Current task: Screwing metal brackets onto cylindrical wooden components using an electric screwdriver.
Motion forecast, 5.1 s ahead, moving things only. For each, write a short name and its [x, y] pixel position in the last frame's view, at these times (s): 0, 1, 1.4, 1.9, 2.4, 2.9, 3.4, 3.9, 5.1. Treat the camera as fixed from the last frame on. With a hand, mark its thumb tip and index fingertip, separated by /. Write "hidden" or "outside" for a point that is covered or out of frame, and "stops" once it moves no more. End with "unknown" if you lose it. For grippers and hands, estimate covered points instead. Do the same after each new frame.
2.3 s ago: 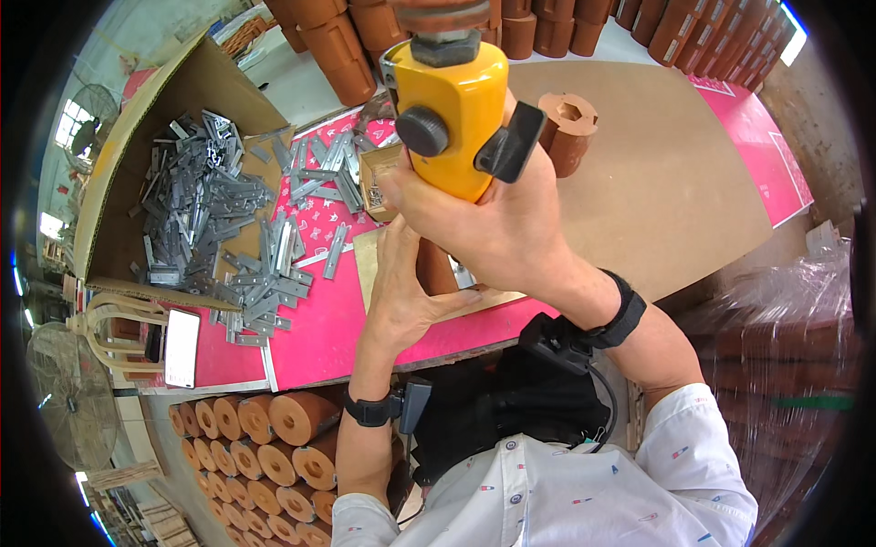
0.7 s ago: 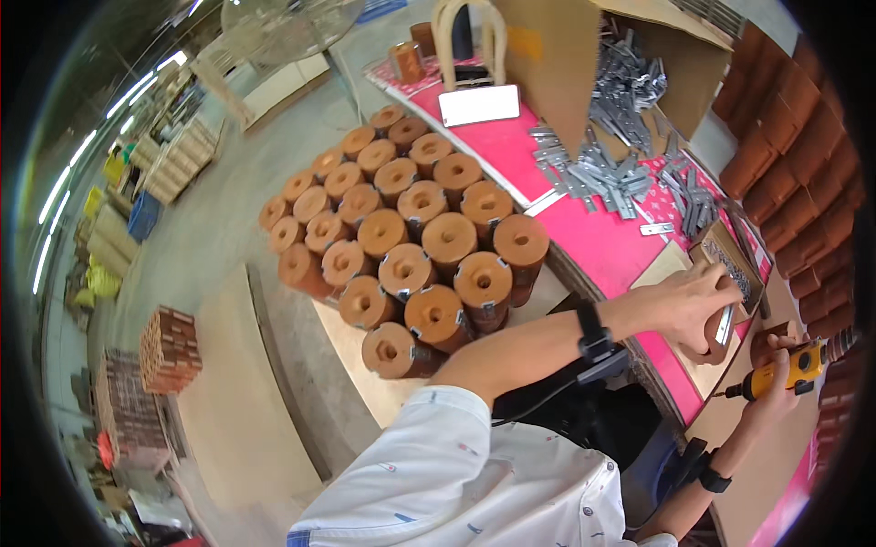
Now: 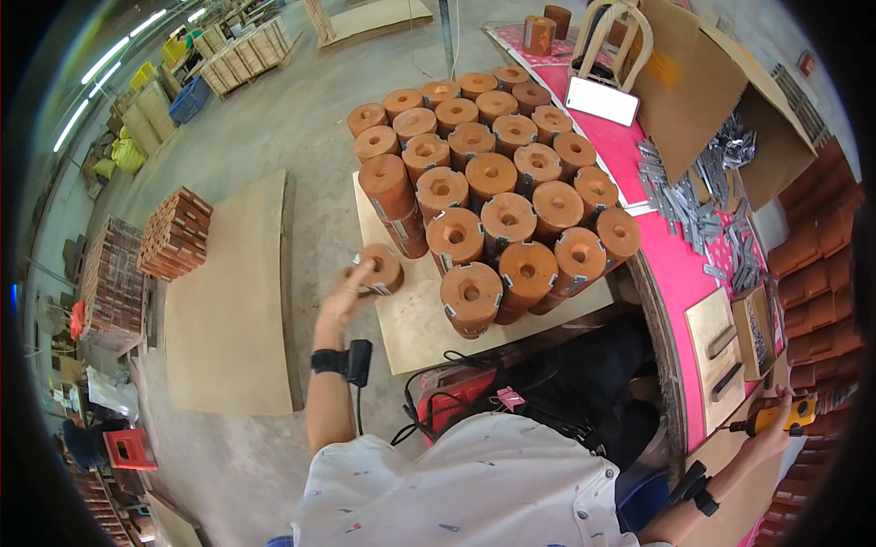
yellow electric screwdriver: [780, 417] [778, 424] [776, 398] [784, 467] [786, 472] [786, 440] [782, 418] [776, 414] [786, 413]
brown wooden cylinder: [379, 269] [397, 278] hidden hidden hidden hidden hidden hidden hidden
brown wooden cylinder: [771, 410] [771, 410] [771, 410] [771, 410] [767, 409] [736, 363] [731, 362] [739, 361] [739, 361]
flat metal bracket: [714, 272] [714, 272] [714, 272] [714, 272] [714, 272] [714, 272] [714, 272] [714, 272] [765, 348]
left hand: [367, 256]/[368, 261] [391, 269]/[388, 263] [452, 182]/[450, 165] [739, 418]/[771, 387] [765, 423]/[785, 391] [754, 359]/[747, 345] [740, 351]/[743, 333] [744, 335]/[745, 317] [749, 349]/[762, 333]
right hand: [788, 397]/[786, 390] [777, 397]/[781, 399] [772, 377]/[781, 378] [781, 451]/[795, 452] [782, 454]/[795, 454] [784, 420]/[793, 420] [778, 394]/[789, 394] [770, 395]/[789, 389] [779, 389]/[792, 389]

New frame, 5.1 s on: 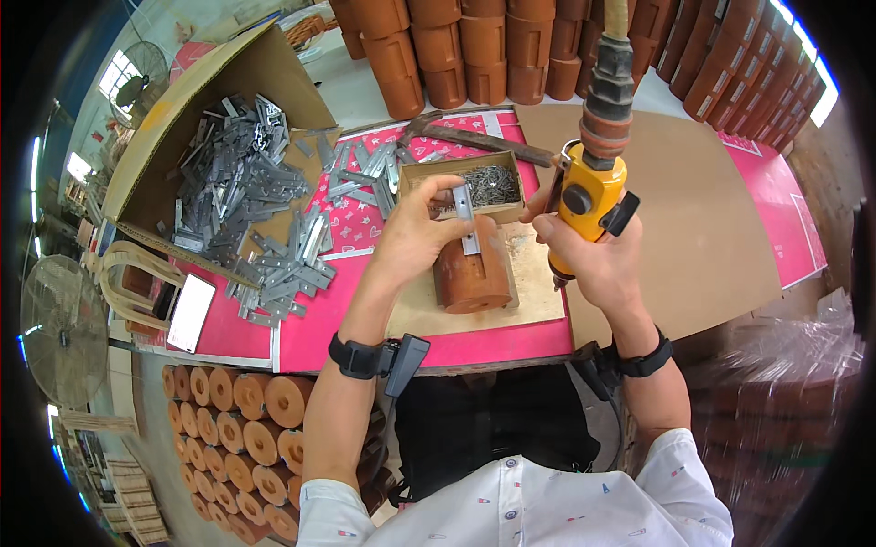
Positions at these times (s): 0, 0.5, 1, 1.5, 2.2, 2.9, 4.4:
yellow electric screwdriver: [586, 205] [576, 200] [573, 182] [578, 182] [559, 130] [478, 84] [456, 91]
flat metal bracket: [465, 219] [471, 246] stops
small screw: hidden hidden hidden hidden [452, 188] [470, 235] [465, 231]
left hand: [469, 223]/[461, 184] [462, 240]/[458, 213] [451, 208]/[452, 196] [451, 197]/[450, 195] [446, 188]/[448, 181] [464, 242]/[456, 209] [459, 235]/[454, 213]
right hand: [533, 224]/[550, 178] [525, 219]/[541, 176] [522, 202]/[539, 161] [530, 203]/[542, 146] [505, 144]/[521, 121] [421, 103]/[444, 83] [406, 115]/[439, 66]

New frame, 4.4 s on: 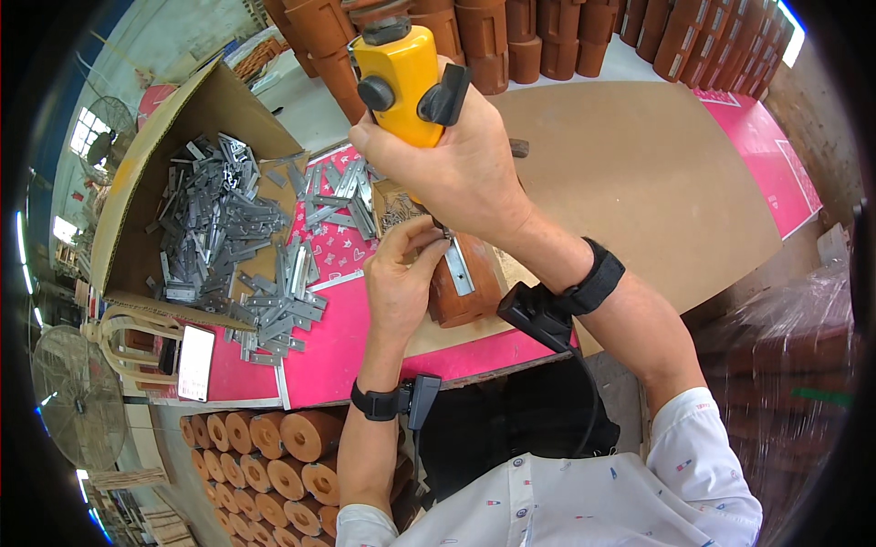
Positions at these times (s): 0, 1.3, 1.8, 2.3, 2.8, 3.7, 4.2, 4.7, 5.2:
yellow electric screwdriver: [408, 103] [404, 115] [397, 125] [411, 124] [394, 120] [403, 119] [401, 118] [405, 115] [424, 108]
small screw: hidden hidden hidden hidden hidden hidden hidden [389, 259] [416, 295]
right hand: [359, 141]/[386, 78] [357, 172]/[373, 98] [358, 177]/[374, 98] [368, 173]/[386, 123] [364, 168]/[383, 99] [364, 166]/[387, 92] [361, 170]/[387, 92] [362, 165]/[388, 91] [370, 148]/[393, 90]

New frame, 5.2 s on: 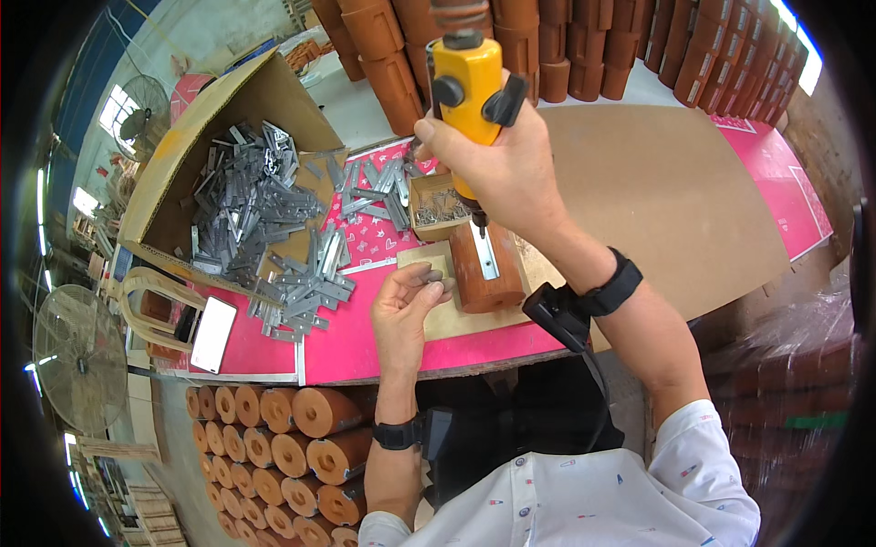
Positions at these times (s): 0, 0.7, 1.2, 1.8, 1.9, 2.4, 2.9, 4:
yellow electric screwdriver: [468, 109] [482, 124] [479, 128] [471, 125] [470, 120] [466, 130] [455, 136] [471, 141]
small screw: [442, 283] [466, 276] [479, 272] [483, 265] [484, 260] [484, 260] hidden hidden
left hand: [436, 283]/[424, 262] [468, 281]/[449, 243] [479, 279]/[464, 244] [478, 269]/[466, 241] [477, 265]/[468, 237] [478, 264]/[469, 240] [482, 277]/[469, 245] [507, 317]/[464, 238]
right hand: [422, 136]/[443, 93] [421, 159]/[440, 121] [413, 167]/[434, 125] [416, 161]/[437, 112] [420, 157]/[441, 108] [422, 167]/[443, 110] [414, 179]/[442, 110] [423, 188]/[442, 120]

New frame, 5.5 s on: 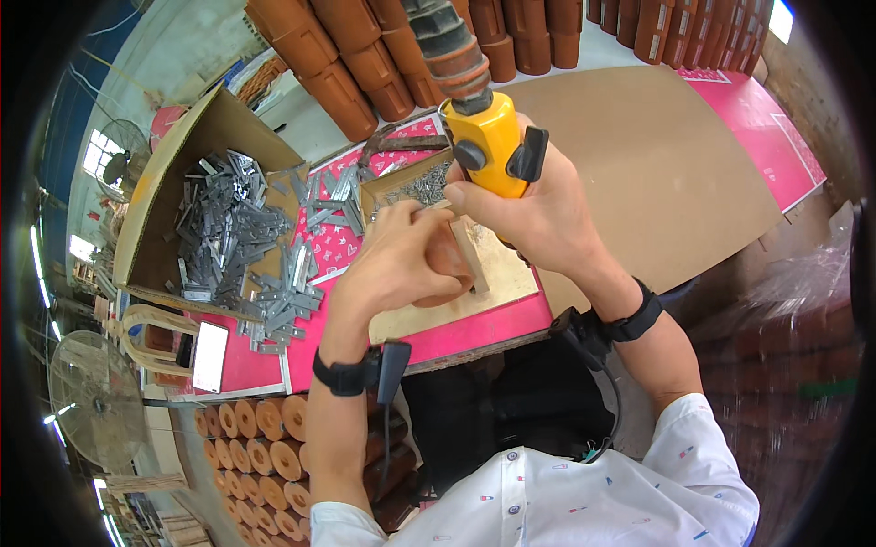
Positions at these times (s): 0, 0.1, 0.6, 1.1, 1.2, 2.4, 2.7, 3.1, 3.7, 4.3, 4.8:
yellow electric screwdriver: [489, 150] [487, 151] [483, 159] [490, 158] [488, 155] [511, 160] [473, 152] [477, 152] [469, 153] [460, 145] [437, 135]
flat metal bracket: hidden hidden hidden hidden hidden [358, 234] [391, 219] [421, 213] [426, 219] [423, 247] [423, 247]
left hand: [453, 287]/[448, 215] [439, 289]/[418, 209] [439, 304]/[407, 225] [382, 243]/[361, 213] [362, 234]/[350, 217] [375, 248]/[358, 215] [407, 215]/[394, 184] [435, 208]/[419, 181] [440, 212]/[424, 192] [451, 299]/[417, 211] [451, 300]/[413, 218]
right hand: [449, 193]/[462, 130] [447, 194]/[460, 131] [444, 189]/[446, 140] [453, 185]/[456, 139] [448, 185]/[457, 150] [471, 181]/[472, 126] [432, 182]/[440, 151] [433, 186]/[443, 146] [420, 192]/[435, 151] [414, 186]/[424, 143] [397, 171]/[402, 140]

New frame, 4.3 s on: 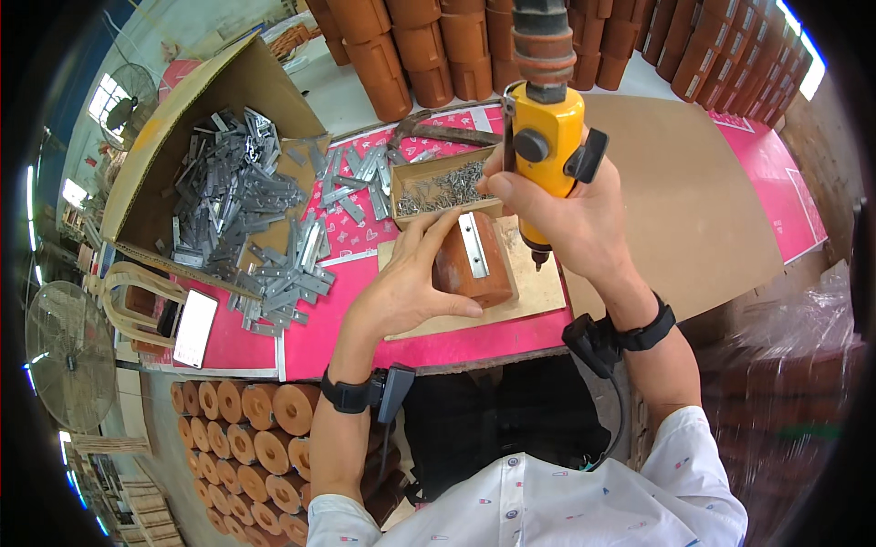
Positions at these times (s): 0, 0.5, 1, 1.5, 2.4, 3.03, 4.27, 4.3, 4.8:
yellow electric screwdriver: [545, 153] [526, 138] [536, 143] [553, 145] [481, 74] [466, 77] [457, 76] [457, 77] [443, 86]
small screw: hidden hidden hidden [450, 191] [462, 230] stops
left hand: [479, 305]/[456, 208] [480, 306]/[449, 214] [447, 205]/[448, 197] [443, 191]/[444, 188] [458, 237]/[450, 207] [463, 239]/[456, 208] [462, 235]/[454, 208] stops
right hand: [491, 185]/[503, 141] [475, 165]/[484, 133] [482, 171]/[496, 131] [495, 173]/[511, 136] [422, 97]/[446, 75] [410, 104]/[431, 81] [402, 104]/[422, 76] [402, 104]/[422, 76] [391, 115]/[421, 78]

